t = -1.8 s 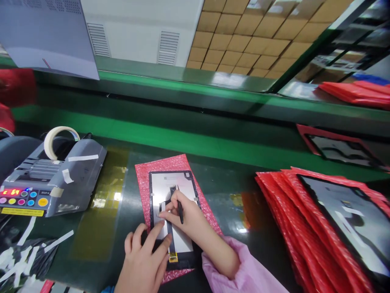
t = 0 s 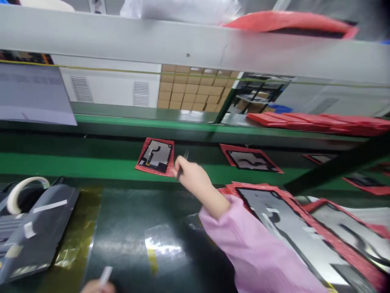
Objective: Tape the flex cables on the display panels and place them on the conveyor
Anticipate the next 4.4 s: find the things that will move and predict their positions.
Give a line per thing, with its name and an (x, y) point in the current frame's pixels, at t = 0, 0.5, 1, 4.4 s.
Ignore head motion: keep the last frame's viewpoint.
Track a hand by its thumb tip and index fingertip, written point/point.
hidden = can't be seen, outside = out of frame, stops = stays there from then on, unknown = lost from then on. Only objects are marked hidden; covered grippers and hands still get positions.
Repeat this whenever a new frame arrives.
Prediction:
display panel on red bubble sleeve: (250, 160) (250, 156) hidden (139, 260)
black tweezers: (182, 165) hidden hidden outside
right hand: (175, 172)/(177, 173) (218, 151)/(222, 151) unknown

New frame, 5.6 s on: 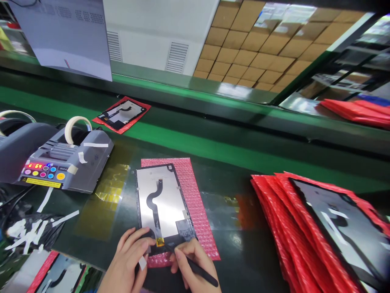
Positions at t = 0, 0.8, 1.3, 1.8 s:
black tweezers: (197, 269) (209, 255) (167, 196) (156, 190)
white tape strip: (142, 262) (172, 262) (153, 213) (153, 211)
left hand: (139, 258)/(153, 245) (152, 270)/(172, 254) (164, 244)/(162, 226) (164, 237)/(164, 225)
right hand: (176, 250)/(179, 262) (181, 248)/(198, 254) (149, 206)/(165, 200) (142, 202)/(155, 197)

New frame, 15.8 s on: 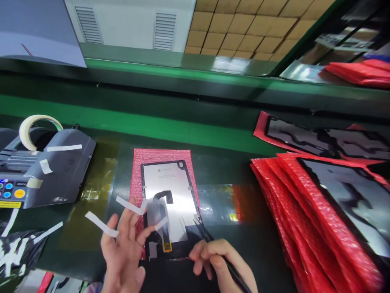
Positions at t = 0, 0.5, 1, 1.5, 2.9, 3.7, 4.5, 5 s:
black tweezers: hidden (187, 218) (186, 206) (175, 187) (235, 192) (186, 184) (183, 181) (184, 178)
white tape strip: (161, 224) (159, 234) (157, 226) (149, 208) (154, 208) stops
white tape strip: (130, 205) (124, 210) (141, 218) hidden (195, 185) (166, 181) stops
white tape strip: (101, 225) (98, 230) (108, 222) hidden (136, 191) hidden (161, 164) (166, 157)
left hand: (144, 256)/(119, 219) (135, 270)/(104, 227) (136, 256)/(112, 220) (130, 237)/(147, 214) (153, 220)/(149, 187) (154, 201)/(167, 169) (158, 191)/(168, 163) (159, 181)/(169, 156)

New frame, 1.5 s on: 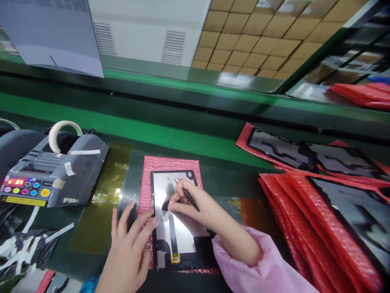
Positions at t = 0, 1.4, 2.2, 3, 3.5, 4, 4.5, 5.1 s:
display panel on red bubble sleeve: (179, 218) (179, 218) (179, 218) (179, 218) (179, 218) (179, 218) (177, 217) (173, 196)
black tweezers: (188, 196) (249, 206) (196, 194) (194, 191) (193, 187) (204, 190) (198, 189) (203, 172)
white tape strip: hidden (207, 195) (177, 190) (172, 192) (174, 191) (171, 191) (171, 191) hidden
white tape strip: hidden (150, 197) hidden (173, 172) (177, 166) (171, 161) (167, 159) (138, 157)
left hand: (140, 243)/(159, 221) (164, 228)/(164, 195) (164, 209)/(180, 178) (167, 198)/(181, 172) (169, 189)/(182, 165) (164, 189)/(174, 161) (165, 190)/(169, 161) (165, 176)/(142, 154)
right hand: (168, 204)/(185, 200) (211, 195)/(233, 201) (178, 191)/(192, 195) (179, 190)/(192, 191) (183, 188)/(197, 184) (188, 189)/(203, 186) (189, 188)/(203, 183) (189, 163)/(204, 165)

